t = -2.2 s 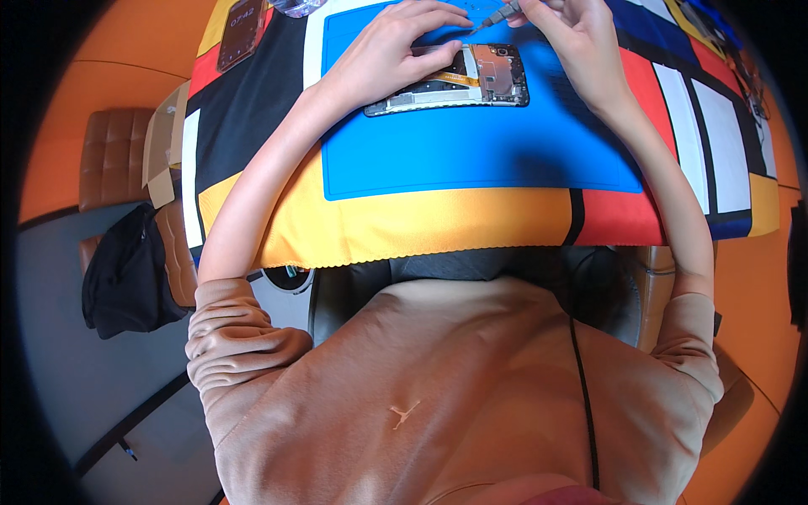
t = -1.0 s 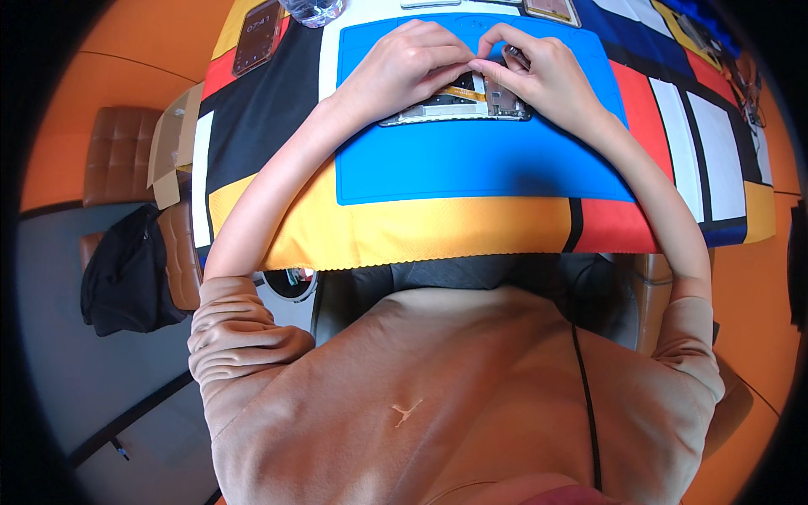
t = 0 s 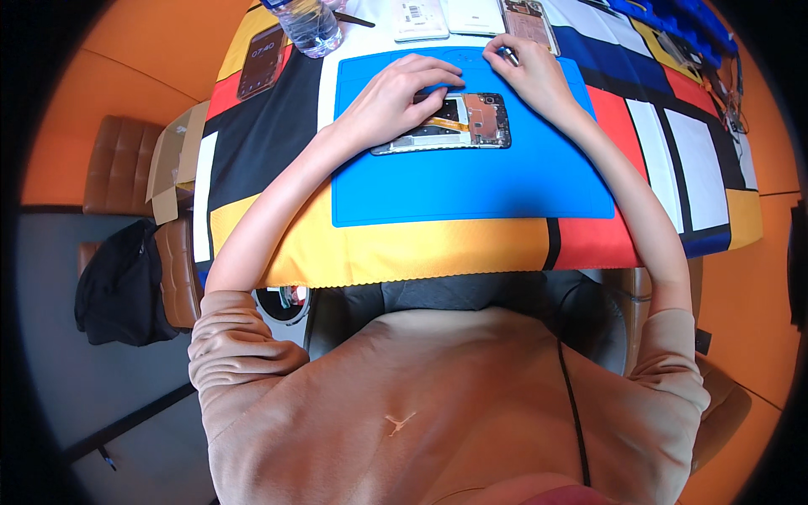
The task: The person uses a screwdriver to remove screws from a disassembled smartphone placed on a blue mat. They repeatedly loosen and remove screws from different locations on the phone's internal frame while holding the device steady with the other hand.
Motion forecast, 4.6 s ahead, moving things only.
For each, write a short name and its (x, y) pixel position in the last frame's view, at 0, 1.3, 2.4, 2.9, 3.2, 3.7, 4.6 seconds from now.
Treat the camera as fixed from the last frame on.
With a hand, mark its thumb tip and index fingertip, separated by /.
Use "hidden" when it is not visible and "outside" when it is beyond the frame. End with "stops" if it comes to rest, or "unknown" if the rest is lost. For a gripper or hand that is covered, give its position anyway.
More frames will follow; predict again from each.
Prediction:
metal precision screwdriver: (509, 54) (524, 80) (518, 90) (516, 97) (516, 98) (519, 95) (522, 81)
left hand: (444, 93)/(458, 83) (437, 87)/(450, 82) (456, 121)/(467, 101) (454, 121)/(467, 96) stops
right hand: (486, 54)/(485, 50) (503, 123)/(490, 97) (516, 48)/(496, 39) (517, 61)/(496, 57) (513, 64)/(493, 58) (520, 64)/(502, 61) (506, 76)/(501, 70)

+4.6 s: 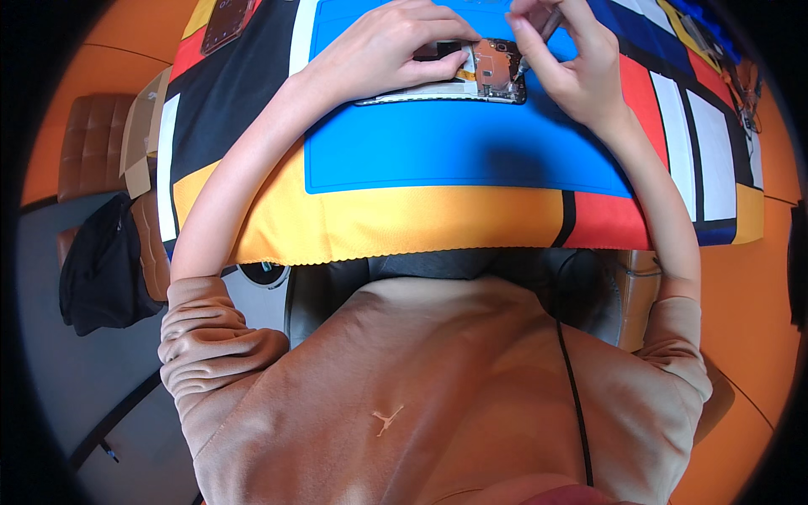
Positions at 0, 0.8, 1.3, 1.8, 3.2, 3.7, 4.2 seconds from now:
metal precision screwdriver: (547, 30) (541, 31) (543, 30) (536, 35) (520, 57) (511, 47) (505, 49)
left hand: (459, 66)/(465, 43) (459, 67)/(467, 43) (456, 66)/(466, 44) (458, 65)/(466, 43) (456, 61)/(451, 44) (451, 49)/(448, 39) (451, 54)/(445, 41)
right hand: (527, 22)/(522, 14) (530, 38)/(548, 25) (529, 34)/(549, 23) (531, 33)/(545, 13) (480, 47)/(474, 25) (475, 44)/(487, 12) (470, 49)/(482, 13)

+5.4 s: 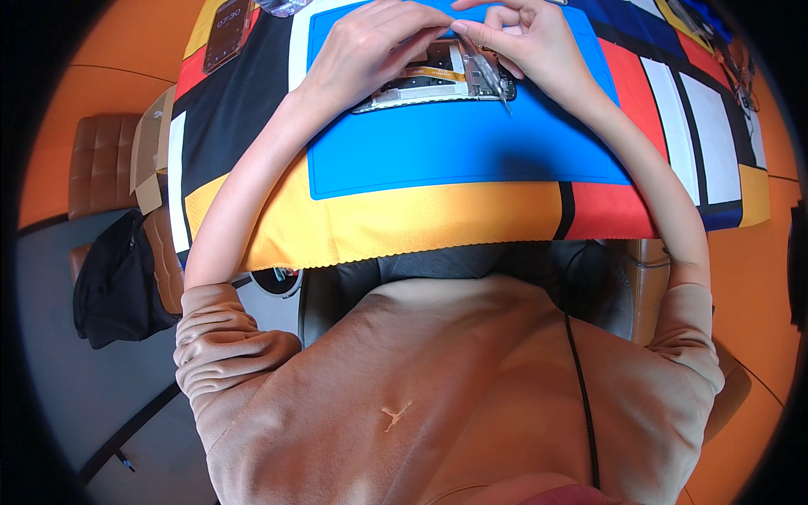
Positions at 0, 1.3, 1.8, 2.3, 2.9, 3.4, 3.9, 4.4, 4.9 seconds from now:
metal precision screwdriver: (481, 64) (471, 64) (471, 64) (478, 70) (493, 64) (547, 13) (554, 31) (557, 36) (517, 30)
left hand: (429, 47)/(440, 26) (430, 46)/(435, 32) (432, 38)/(442, 30) (440, 53)/(440, 38) (454, 95)/(461, 45) (443, 108)/(458, 82) (431, 103)/(451, 77) (431, 102)/(449, 77) (434, 121)/(474, 93)
right hand: (457, 31)/(458, 21) (472, 6)/(472, 10) (493, 1)/outside (499, 56)/(471, 41) (502, 39)/(485, 27) outside/(540, 2) outside outside (545, 19)/outside

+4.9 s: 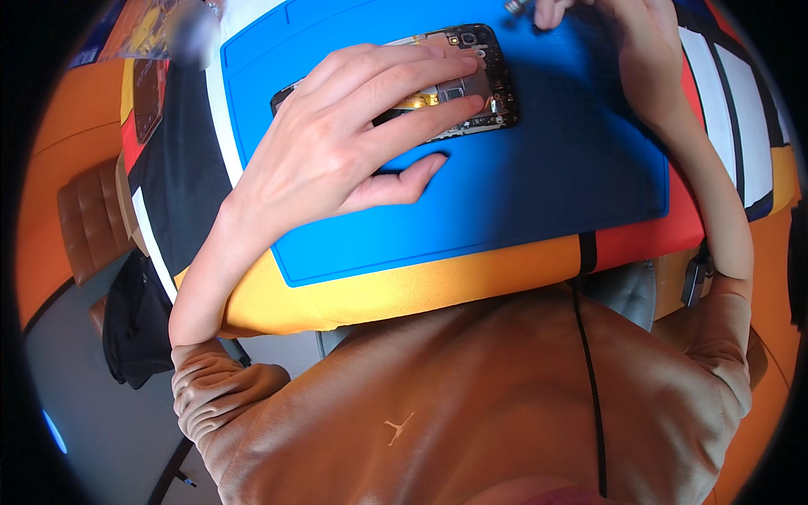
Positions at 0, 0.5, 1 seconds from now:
metal precision screwdriver: (520, 4) (626, 30) (609, 70)
right hand: outside outside (509, 71)/(547, 94)

